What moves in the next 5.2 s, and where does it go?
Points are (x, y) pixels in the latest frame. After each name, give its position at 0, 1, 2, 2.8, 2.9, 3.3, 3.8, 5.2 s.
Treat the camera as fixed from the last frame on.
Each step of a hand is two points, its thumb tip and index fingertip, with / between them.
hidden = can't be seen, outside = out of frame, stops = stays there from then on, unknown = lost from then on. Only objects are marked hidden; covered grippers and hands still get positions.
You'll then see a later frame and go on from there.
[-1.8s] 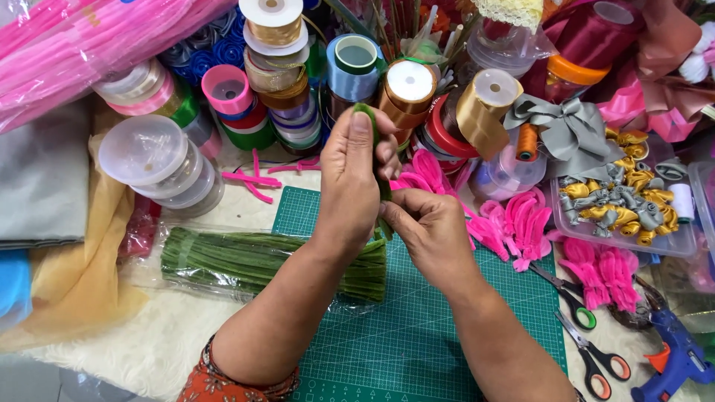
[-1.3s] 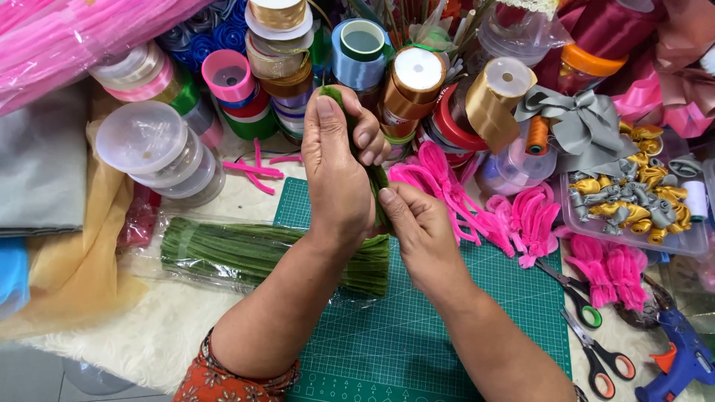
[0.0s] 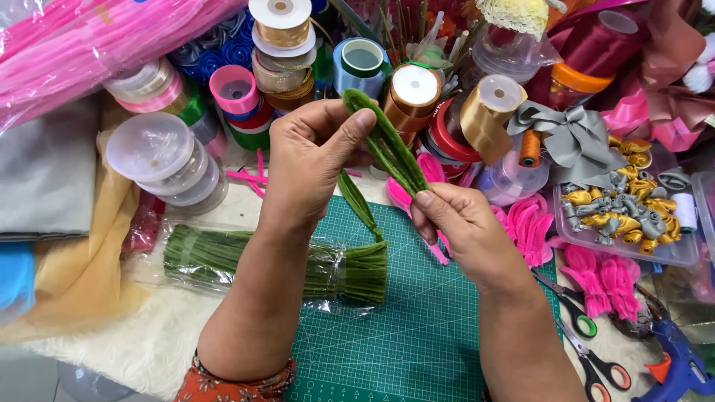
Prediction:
left hand: (371, 117)/(374, 123) (426, 141)/(428, 124) (454, 180)/(463, 195) (474, 239)/(459, 250) (475, 249)/(474, 257) (479, 264)/(481, 273) (470, 223)/(459, 231) (444, 192)/(432, 206)
right hand: (419, 195)/(419, 228) (427, 186)/(416, 220) (468, 167)/(472, 166) (493, 186)/(486, 184) (498, 186)/(489, 186) (513, 220)/(497, 217) (487, 190)/(478, 175) (449, 201)/(446, 205)

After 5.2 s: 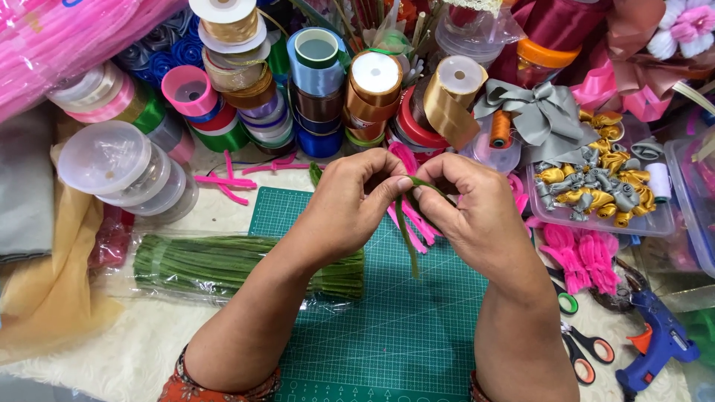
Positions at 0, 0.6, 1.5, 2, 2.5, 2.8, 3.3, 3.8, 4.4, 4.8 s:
left hand: (409, 178)/(398, 194) (389, 148)/(390, 160) (386, 143)/(380, 154) (386, 152)/(367, 134) (341, 117)/(310, 93) (384, 139)/(384, 117) (399, 157)/(399, 150) (403, 161)/(409, 145) (396, 154)/(398, 142) (397, 148)/(398, 133)
right hand: (416, 187)/(413, 192) (411, 164)/(411, 159) (391, 166)/(396, 156) (392, 158)/(389, 157) (416, 172)/(418, 174) (413, 164)/(419, 167) (410, 167)/(414, 157) (418, 157)/(421, 148) (401, 163)/(407, 156) (395, 162)/(404, 149)

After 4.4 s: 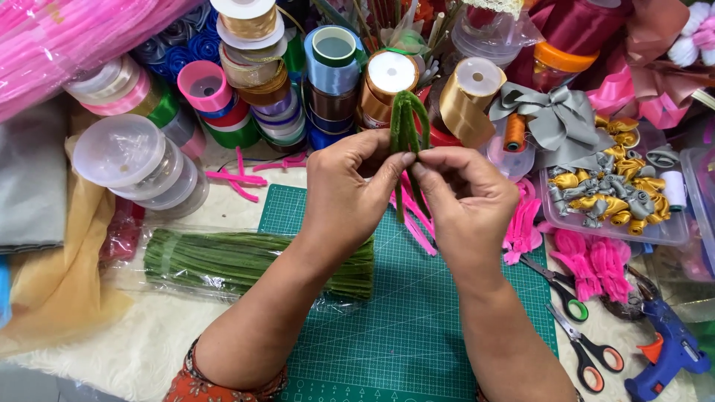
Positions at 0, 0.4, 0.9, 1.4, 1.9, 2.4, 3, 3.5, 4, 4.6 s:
left hand: (411, 154)/(413, 142) (412, 148)/(414, 133) (417, 153)/(410, 135) (407, 140)/(402, 133) (407, 144)/(401, 137) (414, 148)/(407, 137) (415, 152)/(415, 138) (410, 151)/(403, 145) (404, 142)/(395, 136) (391, 136)/(380, 138)
right hand: (415, 163)/(421, 156) (409, 162)/(419, 150) (405, 161)/(417, 148) (404, 163)/(412, 149) (399, 168)/(406, 154) (430, 155)/(441, 147) (427, 157)/(437, 140) (412, 158)/(416, 150) (412, 163)/(409, 151) (395, 172)/(414, 152)

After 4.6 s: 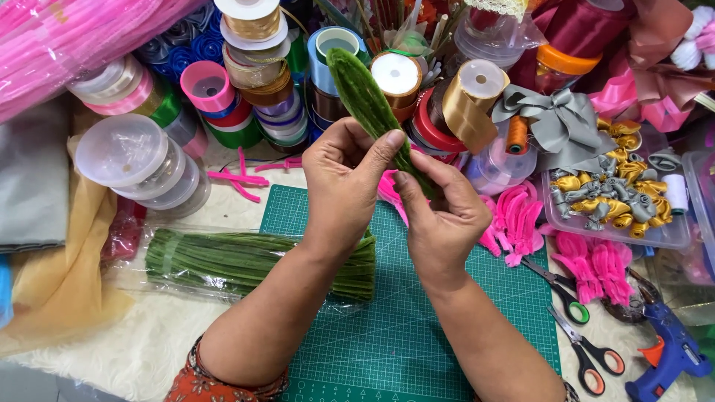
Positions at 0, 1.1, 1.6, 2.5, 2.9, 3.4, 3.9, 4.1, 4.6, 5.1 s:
left hand: (393, 138)/(382, 139) (260, 105)/(291, 125) (304, 93)/(291, 44) (407, 209)/(396, 222) (421, 209)/(420, 217) (421, 186)/(422, 199) (365, 118)/(379, 111) (358, 119)/(373, 111) (343, 117)/(359, 111) (318, 104)/(334, 99)
right hand: (397, 174)/(416, 154) (365, 202)/(370, 197) (400, 192)/(403, 183) (420, 208)/(414, 195) (420, 199)/(418, 194) (446, 173)/(456, 160) (387, 194)/(388, 186) (377, 188)/(382, 186) (365, 192)/(369, 197) (363, 187)/(363, 182)

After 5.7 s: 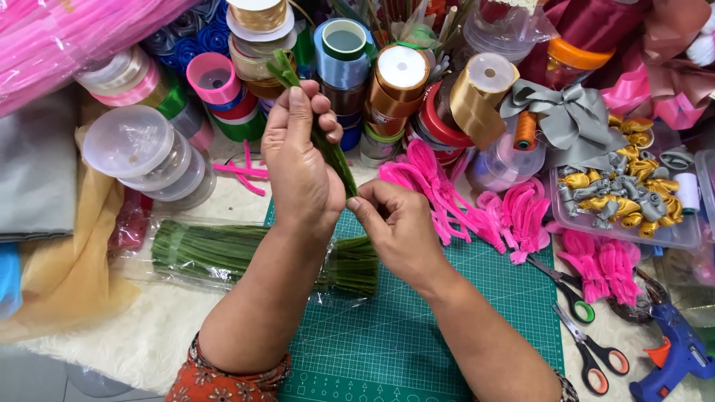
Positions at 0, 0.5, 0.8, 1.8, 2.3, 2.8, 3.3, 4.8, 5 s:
left hand: (293, 90)/(311, 85) (262, 91)/(279, 81) (264, 93)/(280, 82) (270, 95)/(286, 85) (269, 93)/(286, 85) (271, 101)/(287, 93) (273, 100)/(287, 69) (285, 88)/(315, 87) (295, 77)/(326, 87)
right hand: (350, 197)/(351, 212) (355, 186)/(365, 177) (362, 187)/(365, 185) (365, 187)/(364, 186) (363, 189)/(364, 188) (364, 187)/(366, 182) (366, 187)/(370, 183) (362, 186)/(362, 183) (344, 200)/(363, 173)

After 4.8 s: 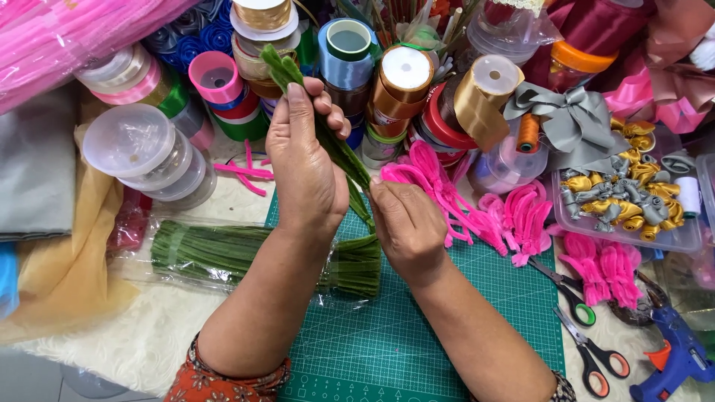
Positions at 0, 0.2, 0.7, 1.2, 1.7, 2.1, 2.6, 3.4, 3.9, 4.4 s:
left hand: (293, 88)/(322, 87) (303, 77)/(333, 87) (426, 192)/(417, 212) (416, 194)/(410, 214) (417, 190)/(425, 195) (424, 181)/(420, 198) (420, 162)/(422, 160) (414, 212)/(409, 230) (433, 154)/(447, 172) (397, 203)/(381, 219)
right hand: (368, 187)/(368, 184) (350, 201)/(370, 174) (432, 205)/(427, 173) (425, 192)/(424, 180) (421, 184)/(420, 178) (425, 178)/(425, 166) (446, 156)/(451, 160) (428, 199)/(434, 205) (446, 164)/(438, 167) (405, 202)/(410, 212)

